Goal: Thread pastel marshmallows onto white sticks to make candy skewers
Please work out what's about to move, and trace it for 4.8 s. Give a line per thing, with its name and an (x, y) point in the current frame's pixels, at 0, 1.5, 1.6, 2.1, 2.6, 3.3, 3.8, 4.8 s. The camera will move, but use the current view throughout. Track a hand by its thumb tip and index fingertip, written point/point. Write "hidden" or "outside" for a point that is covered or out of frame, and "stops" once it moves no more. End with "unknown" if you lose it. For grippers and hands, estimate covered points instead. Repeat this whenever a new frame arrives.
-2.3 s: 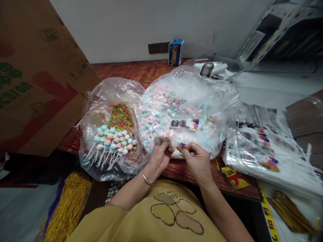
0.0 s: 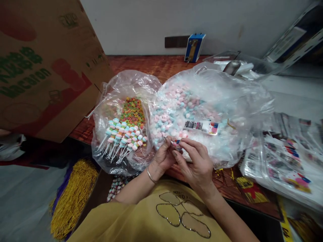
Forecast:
clear printed candy sleeve: (170, 141) (106, 152) (110, 151) (137, 141) (143, 141) (148, 144) (151, 137) (160, 136)
marshmallow skewer with orange and green candy: hidden (129, 134) (134, 125) (168, 147) (179, 151) (181, 159) (171, 158) (172, 149)
left hand: (170, 138)/(170, 141) (95, 153)/(103, 155) (101, 149)/(107, 152) (135, 138)/(136, 140) (142, 139)/(142, 141) (150, 142)/(149, 143) (158, 135)/(156, 134) (161, 129)/(164, 130)
right hand: (177, 151)/(177, 142) (133, 142)/(132, 147) (147, 145)/(142, 143) (194, 167)/(187, 160) (210, 175)/(202, 163) (210, 176)/(204, 172) (190, 177)/(183, 176) (186, 169)/(180, 164)

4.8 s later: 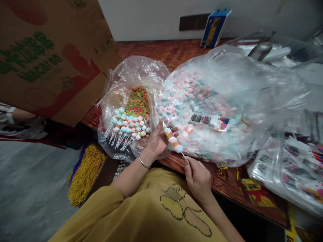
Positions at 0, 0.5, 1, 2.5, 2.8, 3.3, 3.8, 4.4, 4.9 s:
clear printed candy sleeve: (163, 128) (169, 128) (165, 123) (172, 123) (175, 121) (176, 120) (184, 130) (182, 133) (188, 127)
marshmallow skewer with orange and green candy: (174, 141) (177, 139) (176, 139) (182, 138) (182, 138) (183, 136) (188, 138) (186, 138) (189, 131)
left hand: (164, 120)/(168, 122) (171, 125)/(177, 128) (172, 115)/(170, 118) (180, 117)/(178, 125) (189, 126)/(184, 124) (188, 125)/(186, 129) (197, 131)/(198, 135) (189, 120)/(188, 124) (201, 135)/(199, 137)
right hand: (186, 163)/(181, 157) (188, 155)/(181, 158) (189, 157)/(181, 161) (188, 155)/(189, 150) (191, 155)/(185, 159) (191, 153)/(183, 158) (192, 152)/(187, 150) (192, 150)/(190, 145) (195, 149)/(189, 145)

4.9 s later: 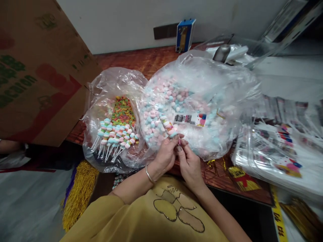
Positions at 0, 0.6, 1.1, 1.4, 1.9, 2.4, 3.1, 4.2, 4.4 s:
clear printed candy sleeve: (170, 129) (179, 139) (183, 141) (187, 146) (181, 145) (192, 151) (204, 151) (202, 149) (206, 161)
marshmallow skewer with orange and green candy: (172, 132) (181, 142) (184, 144) (187, 150) (180, 147) (190, 151) (202, 151) (201, 149) (205, 161)
gold twist tie: hidden hidden hidden hidden (211, 164) (218, 168) (189, 156) stops
left hand: (180, 135)/(181, 137) (188, 150)/(197, 147) (191, 158)/(189, 156) (195, 168)/(189, 169) (182, 160)/(181, 158) (179, 155)/(182, 158) (187, 156)/(189, 155) (187, 157)/(190, 157) (188, 156)/(192, 158)
right hand: (179, 149)/(174, 146) (189, 152)/(185, 153) (189, 160)/(184, 161) (193, 171)/(187, 179) (209, 177)/(208, 178) (223, 173)/(219, 173) (192, 161)/(192, 159) stops

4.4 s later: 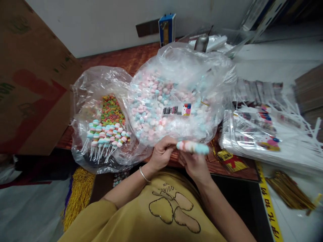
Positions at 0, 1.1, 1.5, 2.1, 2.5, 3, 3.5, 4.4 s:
clear printed candy sleeve: (192, 147) (147, 155) (111, 183) hidden hidden hidden hidden hidden
marshmallow skewer with orange and green candy: (191, 147) (147, 155) (111, 184) hidden hidden hidden hidden hidden
clear printed candy sleeve: (177, 110) (177, 110) (177, 110) (177, 110) (177, 110) (186, 93) (184, 114) (161, 140)
left hand: (175, 145)/(179, 146) (138, 143)/(141, 131) (57, 172)/(111, 174) (90, 197)/(103, 184) (154, 156)/(159, 155) (178, 132)/(183, 136) (171, 113)/(179, 110) (159, 136)/(158, 137)
right hand: (178, 147)/(179, 149) (152, 155)/(153, 157) (121, 170)/(118, 171) (117, 186)/(119, 186) (184, 108)/(194, 97) (194, 104)/(194, 95) (193, 112)/(187, 108) (168, 139)/(175, 150)

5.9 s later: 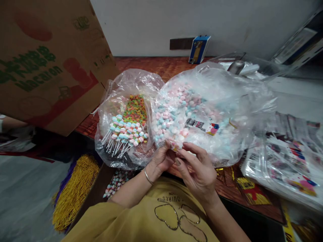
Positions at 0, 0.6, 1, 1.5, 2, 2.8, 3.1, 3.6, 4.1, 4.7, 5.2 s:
clear printed candy sleeve: (171, 144) (171, 145) (171, 146) (169, 146) (168, 143) (163, 142) (158, 142) (81, 169) (92, 156) (145, 137) (162, 138)
marshmallow skewer with green candy: hidden hidden hidden hidden hidden hidden hidden hidden (118, 123) (173, 146) (192, 153)
left hand: (170, 140)/(171, 145) (176, 145)/(175, 146) (173, 145)/(172, 147) (175, 146)/(170, 145) (171, 142)/(168, 142) (164, 139)/(161, 139) (157, 137)/(155, 139) (78, 166)/(77, 167) (85, 151)/(88, 154) (142, 131)/(141, 134) (166, 135)/(160, 134)
right hand: (180, 160)/(177, 148) (181, 152)/(179, 151) (176, 158)/(175, 150) (178, 151)/(176, 154) (177, 156)/(178, 147) (168, 150)/(164, 146) (170, 151)/(168, 142) (110, 141)/(108, 142) (118, 135)/(116, 131) (194, 164)/(188, 158) (220, 175)/(214, 167)

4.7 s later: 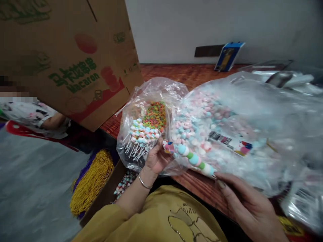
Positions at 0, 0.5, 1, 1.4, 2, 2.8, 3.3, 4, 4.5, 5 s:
clear printed candy sleeve: (164, 145) (185, 150) (193, 155) (194, 154) (199, 154) (200, 151) (202, 151) (211, 151) (209, 146) (213, 148)
marshmallow skewer with green candy: (195, 160) (218, 173) (221, 177) (218, 178) (220, 176) (212, 172) (215, 169) (219, 167) stops
left hand: (163, 139)/(161, 142) (189, 147)/(182, 145) (203, 154)/(195, 150) (205, 153)/(198, 150) (212, 155)/(207, 150) (211, 148)/(208, 153) (211, 149)/(213, 156) (223, 156)/(224, 165) (218, 144)/(214, 145) (227, 145)/(220, 151)
right hand: (221, 186)/(214, 178) (256, 208)/(247, 196) (254, 211)/(248, 206) (245, 204)/(237, 207) (237, 204)/(234, 205) (225, 198)/(224, 193) (228, 190)/(223, 197) (225, 185)/(218, 191) (229, 187)/(220, 192) (222, 186)/(218, 181)

